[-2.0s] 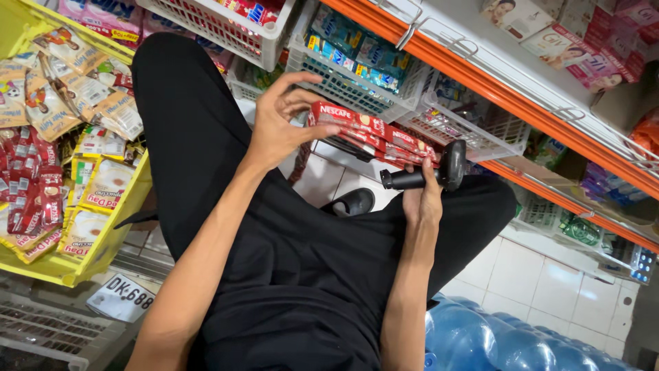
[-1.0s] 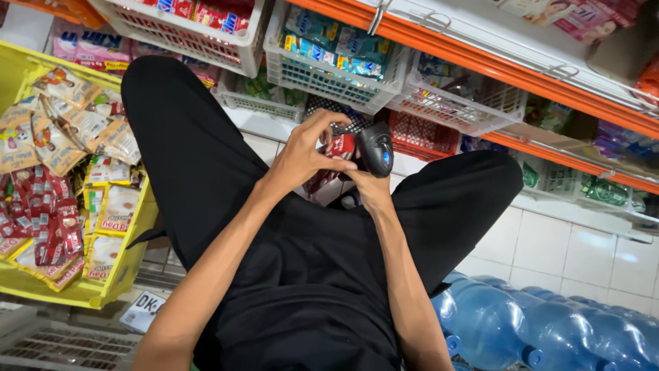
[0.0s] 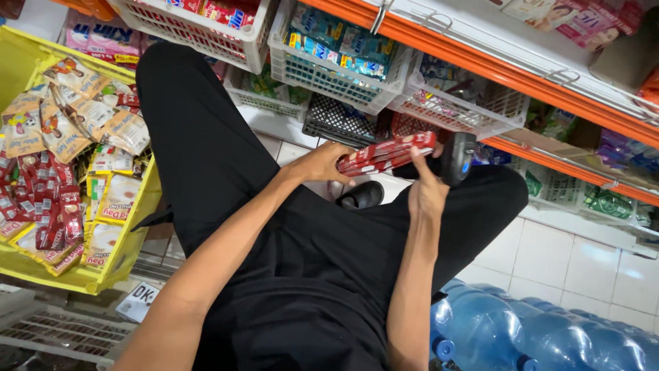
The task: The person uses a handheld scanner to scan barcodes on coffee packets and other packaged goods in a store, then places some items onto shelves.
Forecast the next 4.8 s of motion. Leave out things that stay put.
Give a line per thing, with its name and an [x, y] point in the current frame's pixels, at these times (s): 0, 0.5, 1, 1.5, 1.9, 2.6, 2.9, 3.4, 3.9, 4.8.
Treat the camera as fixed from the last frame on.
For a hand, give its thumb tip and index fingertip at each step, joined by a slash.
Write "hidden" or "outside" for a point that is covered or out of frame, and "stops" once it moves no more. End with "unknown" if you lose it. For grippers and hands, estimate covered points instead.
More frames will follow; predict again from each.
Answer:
black handheld barcode scanner: [456, 159] [462, 162] [445, 152] [401, 146] [378, 146] [416, 150] [417, 145] [429, 147] [430, 153] [413, 138]
strip of red Nescafe sachets: [387, 154] [377, 143] [357, 123] [302, 105] [343, 128] [366, 142] [367, 143] [376, 143] [381, 148] [375, 148]
left hand: [351, 184]/[353, 163] [335, 163]/[343, 135] [314, 129]/[308, 95] [329, 133]/[326, 96] [355, 146]/[354, 103] [353, 174]/[354, 143] [345, 165]/[346, 144] [333, 157]/[335, 139] [348, 161]/[342, 143] [345, 166]/[337, 154]
right hand: [412, 153]/[435, 154] [432, 151]/[448, 138] [418, 148]/[431, 141] [361, 152]/[379, 125] [341, 156]/[352, 139] [371, 151]/[389, 133] [376, 149]/[395, 129] [395, 138]/[424, 124] [403, 139]/[429, 128] [385, 132]/[395, 124]

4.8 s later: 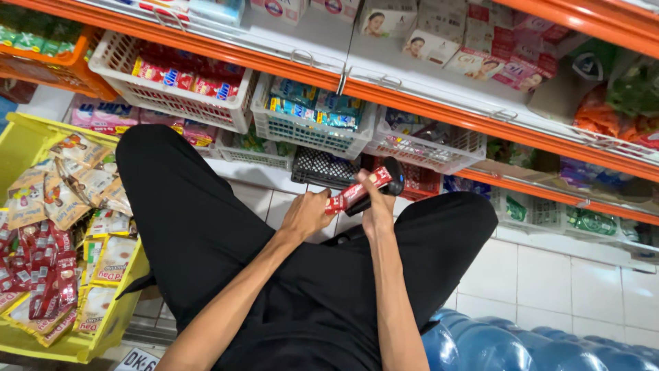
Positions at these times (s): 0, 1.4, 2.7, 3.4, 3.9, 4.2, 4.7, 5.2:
black handheld barcode scanner: [391, 178] [409, 213] outside outside [647, 51] [311, 202] [212, 297] [257, 327]
strip of red Nescafe sachets: [357, 191] [368, 232] outside outside outside hidden hidden hidden
strip of red Nescafe sachets: [39, 266] [39, 266] [39, 266] [39, 266] [39, 266] [39, 266] [39, 266] [0, 268]
left hand: [334, 209]/[326, 199] [329, 241]/[331, 227] outside outside [366, 114]/[359, 106] [278, 176]/[276, 172] [133, 288]/[107, 290] [113, 281]/[110, 282]
right hand: [366, 175]/[374, 167] [378, 222]/[386, 203] outside outside [562, 26]/[568, 47] [310, 187]/[317, 195] [201, 288]/[209, 292] [249, 301]/[255, 304]

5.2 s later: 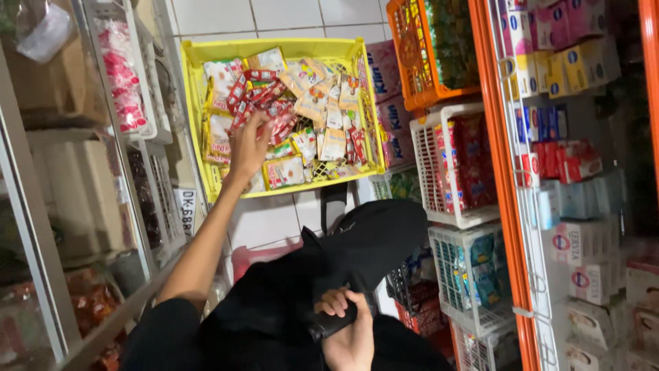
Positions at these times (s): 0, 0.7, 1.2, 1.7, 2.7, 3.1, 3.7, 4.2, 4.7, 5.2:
black handheld barcode scanner: [338, 317] [418, 309] [463, 299] outside outside outside outside outside outside outside
strip of red Nescafe sachets: [266, 111] [395, 287] [423, 281] [406, 364] outside outside outside outside outside outside
left hand: [271, 125]/[268, 122] [392, 336]/[381, 310] [375, 245]/[379, 232] [314, 161]/[301, 143] outside outside outside outside outside outside
right hand: [351, 291]/[352, 297] [386, 295]/[387, 288] [440, 278]/[437, 255] outside outside outside outside outside outside outside

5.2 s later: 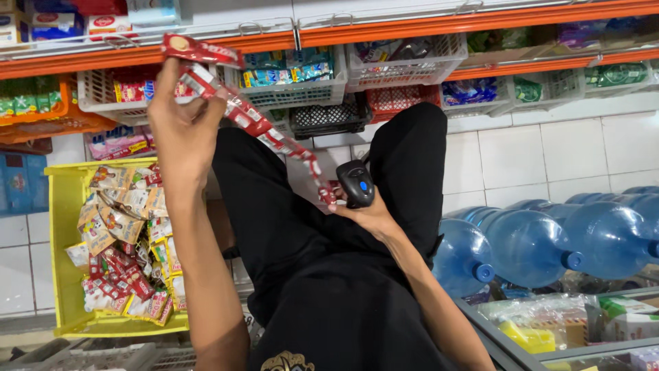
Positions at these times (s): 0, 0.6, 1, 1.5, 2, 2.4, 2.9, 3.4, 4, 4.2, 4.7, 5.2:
black handheld barcode scanner: [356, 183] [384, 206] [337, 222] [379, 179] [437, 147] [426, 118] [426, 205] [406, 209] [408, 234] [377, 241] stops
strip of red Nescafe sachets: [242, 111] [244, 159] [226, 144] [267, 109] [365, 118] [370, 128] [356, 151] [371, 176] [348, 179] [354, 168] [358, 181] [358, 179]
left hand: [216, 89]/[170, 53] [189, 134]/[158, 122] [176, 111]/[103, 83] [279, 106]/[267, 41] [358, 135]/[368, 137] [364, 150]/[335, 113] [341, 169]/[331, 118] [358, 188]/[352, 137] [353, 200]/[365, 163] [351, 215]/[367, 167] [350, 215]/[372, 168] [352, 206]/[369, 170]
right hand: [330, 207]/[335, 189] [359, 199]/[371, 195] [341, 215]/[342, 208] [350, 179]/[354, 175] [377, 167]/[379, 108] [378, 131]/[379, 107] [415, 225]/[420, 206] [384, 228]/[388, 179] [414, 241]/[406, 219] [384, 253]/[390, 241] [381, 251]/[391, 239] [386, 257]/[392, 234]

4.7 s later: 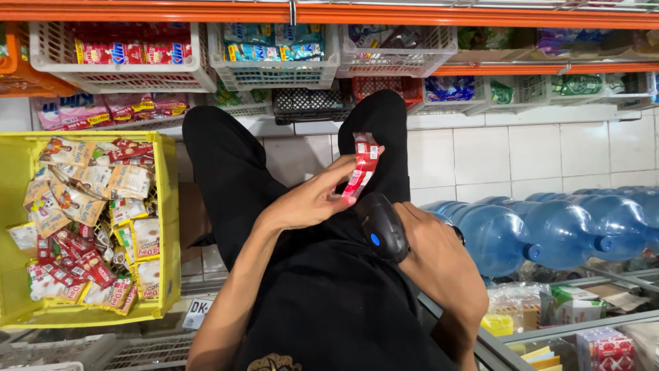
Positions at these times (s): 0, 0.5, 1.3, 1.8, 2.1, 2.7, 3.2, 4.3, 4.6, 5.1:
black handheld barcode scanner: [382, 227] [386, 228] [393, 227] [414, 230] [433, 235] [496, 176] [391, 211] [405, 195] [366, 214] [411, 168]
strip of red Nescafe sachets: [361, 168] [361, 166] [358, 169] [387, 173] [406, 184] [427, 165] [362, 163] [332, 172] [331, 167] [357, 165]
left hand: [351, 202]/[377, 155] [354, 193]/[372, 157] [354, 158]/[371, 143] [384, 161]/[405, 151] [399, 170]/[424, 162] [390, 195]/[407, 188] [362, 195]/[374, 150] [343, 200]/[361, 159] [335, 203]/[354, 153] [352, 224]/[365, 164]
right hand: [386, 238]/[396, 226] [392, 244]/[398, 221] [396, 237]/[408, 226] [418, 239]/[431, 229] [436, 242]/[451, 233] [450, 190]/[433, 160] [406, 228]/[400, 211] [395, 201]/[393, 185] [372, 223]/[378, 213] [378, 195]/[367, 170]

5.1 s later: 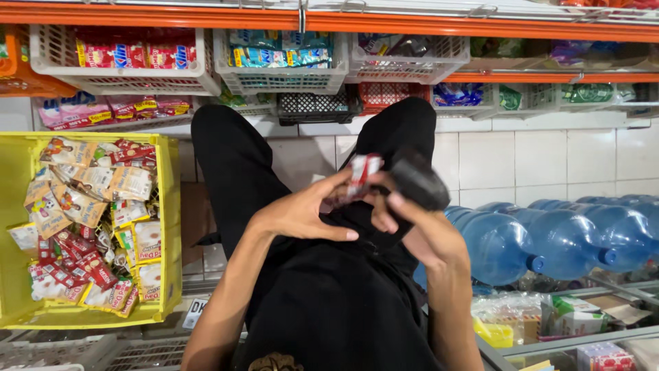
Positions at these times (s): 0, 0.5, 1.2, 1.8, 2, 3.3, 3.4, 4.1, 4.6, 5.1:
black handheld barcode scanner: [416, 181] [401, 234] [378, 243] [457, 201] [449, 208] [417, 225] [428, 200] [346, 219] [349, 216] [391, 164]
strip of red Nescafe sachets: [360, 175] [361, 170] [374, 164] [393, 188] [395, 196] [387, 180] [372, 182] [296, 180] [330, 168] [311, 182]
left hand: [354, 236]/[369, 174] [348, 192]/[380, 159] [351, 175]/[384, 156] [387, 191]/[398, 189] [392, 199]/[404, 193] [375, 244]/[399, 174] [369, 239]/[390, 176] [301, 208]/[305, 156] [318, 217]/[339, 168] [320, 197]/[335, 163]
right hand: [382, 208]/[370, 181] [408, 239]/[410, 221] [383, 250]/[382, 224] [422, 209]/[414, 180] [418, 215]/[414, 191] [397, 248]/[389, 216] [393, 225]/[382, 191] [369, 230]/[357, 217] [354, 226]/[341, 199] [378, 172]/[373, 161]

